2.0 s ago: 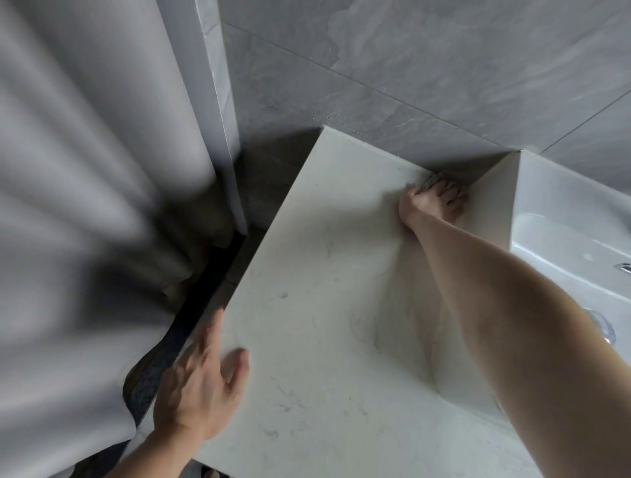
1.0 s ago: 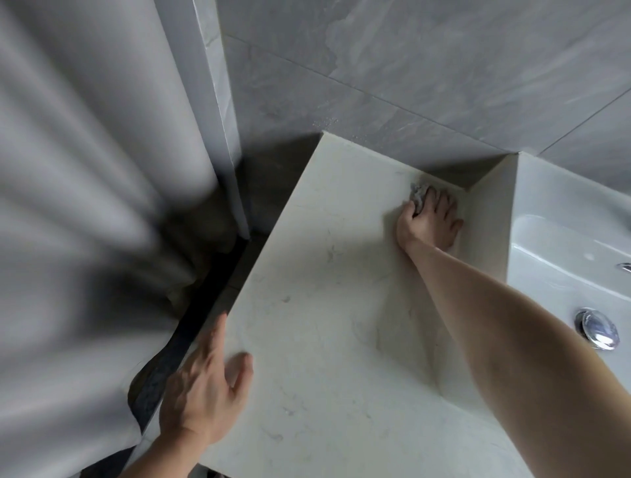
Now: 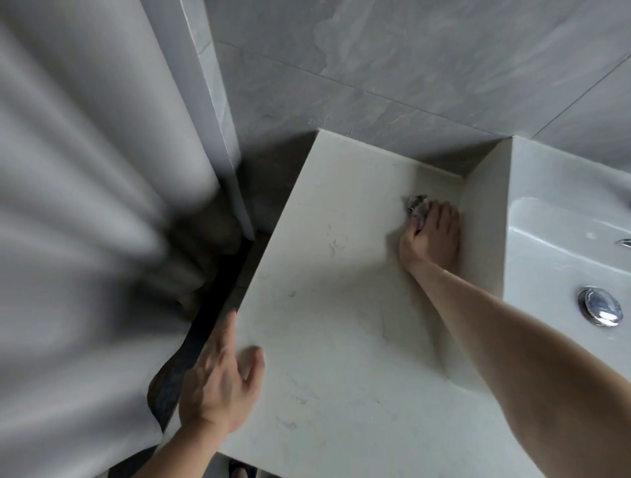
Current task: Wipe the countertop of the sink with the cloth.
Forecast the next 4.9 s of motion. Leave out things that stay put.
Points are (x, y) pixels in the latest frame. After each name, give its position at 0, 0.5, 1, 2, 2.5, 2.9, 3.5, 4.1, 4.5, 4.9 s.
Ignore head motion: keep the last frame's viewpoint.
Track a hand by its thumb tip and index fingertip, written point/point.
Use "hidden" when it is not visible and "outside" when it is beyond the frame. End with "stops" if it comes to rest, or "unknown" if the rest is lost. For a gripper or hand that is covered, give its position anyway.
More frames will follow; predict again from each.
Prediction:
small gray cloth: (420, 208) (260, 278) (409, 222) (287, 261) (288, 362) (367, 328) (396, 429) (372, 349) (462, 468) outside
left hand: (258, 346)/(227, 307) (259, 347)/(231, 310) (257, 348)/(229, 310) (257, 348)/(231, 310) (259, 352)/(232, 311) (256, 350)/(230, 313) (257, 350)/(231, 313) (256, 350)/(231, 315) (258, 351)/(231, 314) (280, 381)/(251, 333)
right hand: (417, 221)/(436, 212) (268, 296)/(273, 260) (406, 236)/(425, 223) (292, 278)/(295, 246) (300, 385)/(296, 339) (372, 349)/(378, 310) (398, 458)/(421, 414) (369, 368)/(394, 335) outside/(495, 464) outside

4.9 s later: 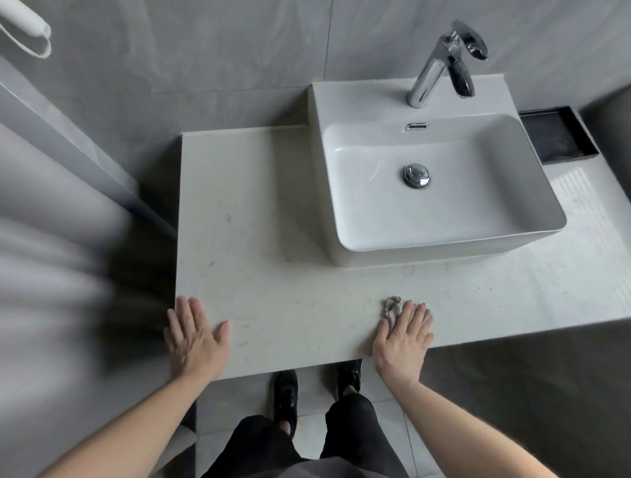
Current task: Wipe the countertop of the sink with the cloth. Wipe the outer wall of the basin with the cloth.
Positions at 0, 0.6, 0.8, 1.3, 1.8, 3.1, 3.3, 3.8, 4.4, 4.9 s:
small gray cloth: (392, 309) (365, 306) (333, 259) (300, 114) (318, 136) (311, 200) (316, 237) (383, 273) (396, 270) (425, 253)
left hand: (224, 322)/(191, 302) (242, 322)/(211, 300) (248, 308)/(227, 276) (252, 264)/(225, 218) (252, 263)/(224, 219) (250, 265)/(227, 224) (247, 264)/(230, 229) (325, 212)/(309, 199) (342, 222)/(334, 214) (341, 222)/(334, 216)
right hand: (387, 321)/(413, 305) (381, 307)/(359, 296) (350, 261)/(330, 259) (321, 115)/(304, 108) (320, 167)/(320, 163) (327, 199)/(324, 202) (325, 235)/(325, 240) (392, 274)/(380, 275) (407, 270)/(406, 258) (451, 244)/(455, 241)

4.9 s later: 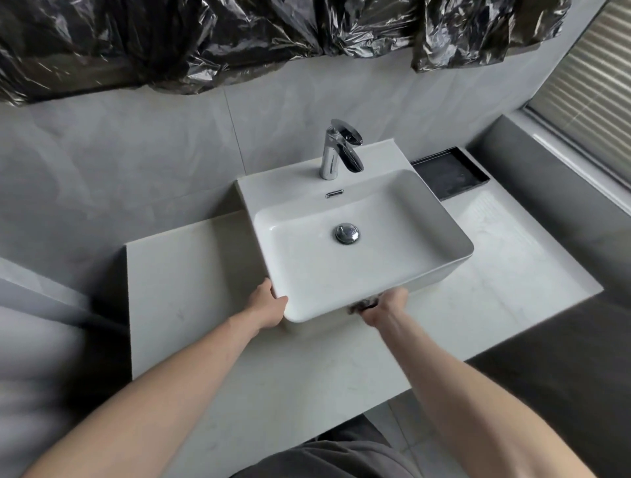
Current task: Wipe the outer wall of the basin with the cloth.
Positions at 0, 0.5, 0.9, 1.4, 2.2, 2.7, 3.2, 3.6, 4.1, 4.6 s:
small gray cloth: (363, 306) (314, 324) (420, 284) (399, 291) (424, 280) (459, 215) (445, 207) (422, 172) (414, 171) (386, 148)
left hand: (283, 296)/(277, 291) (283, 296)/(280, 287) (282, 299)/(283, 288) (281, 299)/(274, 283) (390, 273)/(386, 266) (439, 266)/(429, 272) (434, 258)/(425, 272) (434, 258)/(419, 272) (431, 258)/(419, 271) (437, 255)/(423, 271)
right hand: (383, 292)/(383, 290) (342, 285)/(312, 296) (439, 250)/(422, 259) (408, 260)/(404, 278) (432, 249)/(423, 264) (461, 213)/(446, 217) (443, 211)/(429, 214) (423, 172)/(411, 176) (410, 167)/(397, 189) (386, 166)/(383, 152)

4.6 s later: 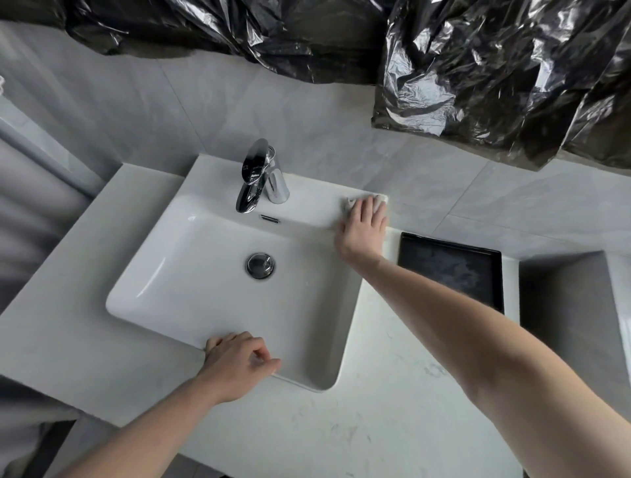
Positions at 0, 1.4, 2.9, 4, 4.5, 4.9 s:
small gray cloth: (363, 202) (380, 209) (362, 317) (245, 382) (251, 387) (196, 365)
left hand: (280, 359)/(263, 362) (280, 357)/(264, 358) (280, 358)/(264, 361) (189, 343)/(208, 343) (163, 327)/(169, 330) (162, 328)/(162, 336)
right hand: (344, 223)/(363, 205) (371, 223)/(374, 210) (360, 310)/(342, 334) (258, 385)/(263, 381) (251, 394)/(264, 384) (198, 376)/(195, 356)

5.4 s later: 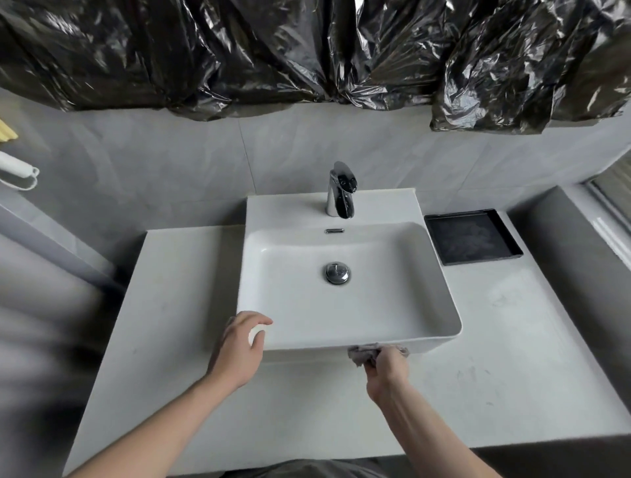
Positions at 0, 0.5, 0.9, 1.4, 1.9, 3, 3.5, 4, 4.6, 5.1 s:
small gray cloth: (367, 354) (306, 360) (265, 323) (231, 266) (272, 207) (333, 175) (327, 166) (337, 223) (335, 216) (330, 207)
left hand: (258, 333)/(271, 325) (225, 332)/(233, 311) (218, 339)/(235, 317) (226, 328)/(240, 310) (239, 312)/(236, 287) (237, 313)/(235, 285) (238, 315)/(234, 289) (240, 313)/(237, 287) (240, 316)/(237, 287) (240, 318)/(237, 292)
right hand: (374, 368)/(367, 348) (313, 369)/(303, 358) (270, 324)/(268, 341) (241, 279)/(234, 258) (277, 221)/(274, 201) (340, 178)/(339, 168) (334, 166)/(330, 169) (349, 215)/(336, 209) (348, 233)/(340, 193) (340, 224)/(335, 194)

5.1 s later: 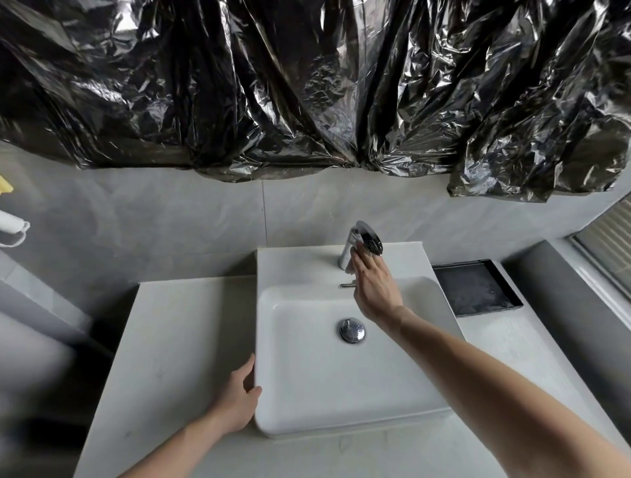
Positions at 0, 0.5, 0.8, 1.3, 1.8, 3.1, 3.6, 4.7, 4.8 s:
small gray cloth: (353, 266) (371, 292) (356, 267) (379, 279) (376, 249) (287, 253) (331, 264) (412, 403) (436, 399)
right hand: (364, 284)/(357, 253) (381, 284)/(365, 287) (371, 261)/(357, 256) (388, 261)/(378, 273) (380, 245)/(372, 233) (277, 273)/(279, 257) (330, 295)/(319, 270) (425, 405)/(413, 414) (450, 402)/(441, 411)

